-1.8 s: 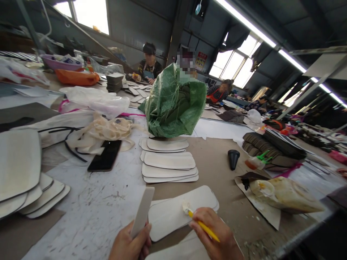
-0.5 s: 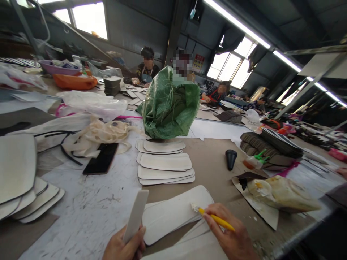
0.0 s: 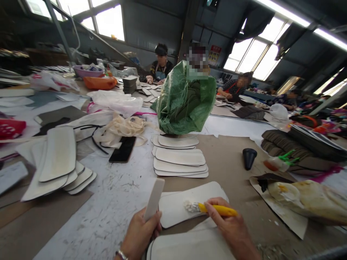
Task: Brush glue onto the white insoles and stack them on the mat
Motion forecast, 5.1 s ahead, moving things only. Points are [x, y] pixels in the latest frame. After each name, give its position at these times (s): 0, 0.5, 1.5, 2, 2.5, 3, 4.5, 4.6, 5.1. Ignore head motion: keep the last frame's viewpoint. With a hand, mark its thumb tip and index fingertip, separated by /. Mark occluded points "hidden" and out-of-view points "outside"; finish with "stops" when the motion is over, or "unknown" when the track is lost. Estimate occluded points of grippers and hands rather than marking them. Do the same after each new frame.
yellow-handled glue brush: [210, 209] [236, 202] [197, 196] [204, 219] [235, 190] [180, 192] [200, 194] stops
bunch of white strips: [154, 201] [154, 201] [146, 201] [155, 223] [147, 201] [153, 195] [156, 193] [158, 194] [170, 209]
thin white strip: hidden hidden hidden [188, 200] [239, 209] [211, 216] [189, 202] stops
left hand: [163, 211]/[160, 225] [162, 211]/[160, 223] [156, 210]/[159, 220] [167, 245]/[169, 244] [158, 207]/[154, 209] [162, 203]/[157, 212] [164, 204]/[158, 207] [164, 204]/[158, 208] [163, 208]/[164, 203]
right hand: [211, 205]/[210, 209] [226, 199]/[226, 199] [180, 198]/[186, 204] [191, 181]/[195, 188] [219, 195]/[229, 200] [175, 200]/[182, 201] [200, 197]/[200, 197] stops

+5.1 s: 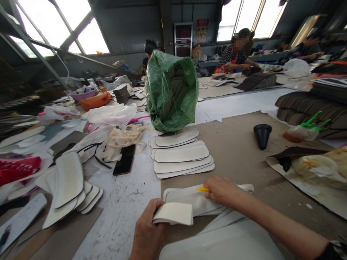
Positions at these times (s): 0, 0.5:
bunch of white strips: [172, 214] [159, 196]
left hand: [165, 214]/[165, 209] [170, 204]/[167, 214]

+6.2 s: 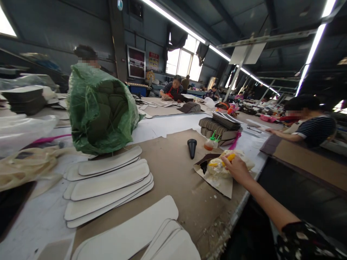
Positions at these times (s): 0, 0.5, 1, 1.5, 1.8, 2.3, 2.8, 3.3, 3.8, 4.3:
yellow-handled glue brush: [226, 160] [217, 165] [187, 190] [132, 234] [124, 240] [115, 244] [155, 215] [142, 228] [177, 199] [178, 198]
right hand: [221, 156]/[224, 159] [215, 165]/[218, 167] unknown

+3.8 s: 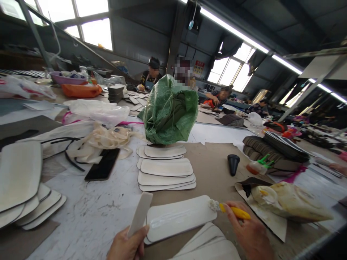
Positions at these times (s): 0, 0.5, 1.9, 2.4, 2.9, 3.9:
yellow-handled glue brush: [230, 209] [230, 209] [175, 212] [207, 218] [208, 208] [164, 208]
bunch of white strips: [140, 214] [140, 215] hidden [139, 235] [128, 217] [136, 211]
thin white strip: hidden hidden [158, 205] [184, 214] [212, 227] [183, 218]
right hand: [227, 206]/[225, 208] [227, 206]/[226, 207] [150, 227]/[159, 228] [194, 187]/[196, 199] [201, 209]/[208, 217] [162, 214]/[164, 214]

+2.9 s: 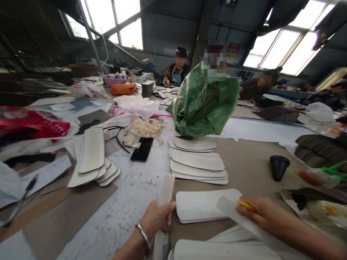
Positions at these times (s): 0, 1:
yellow-handled glue brush: [247, 207] [195, 195]
bunch of white strips: [165, 195] [171, 192]
thin white strip: [252, 227] [215, 210]
left hand: [178, 201]/[174, 206] [180, 198]/[179, 213]
right hand: [239, 206]/[247, 217] [194, 200]/[195, 201]

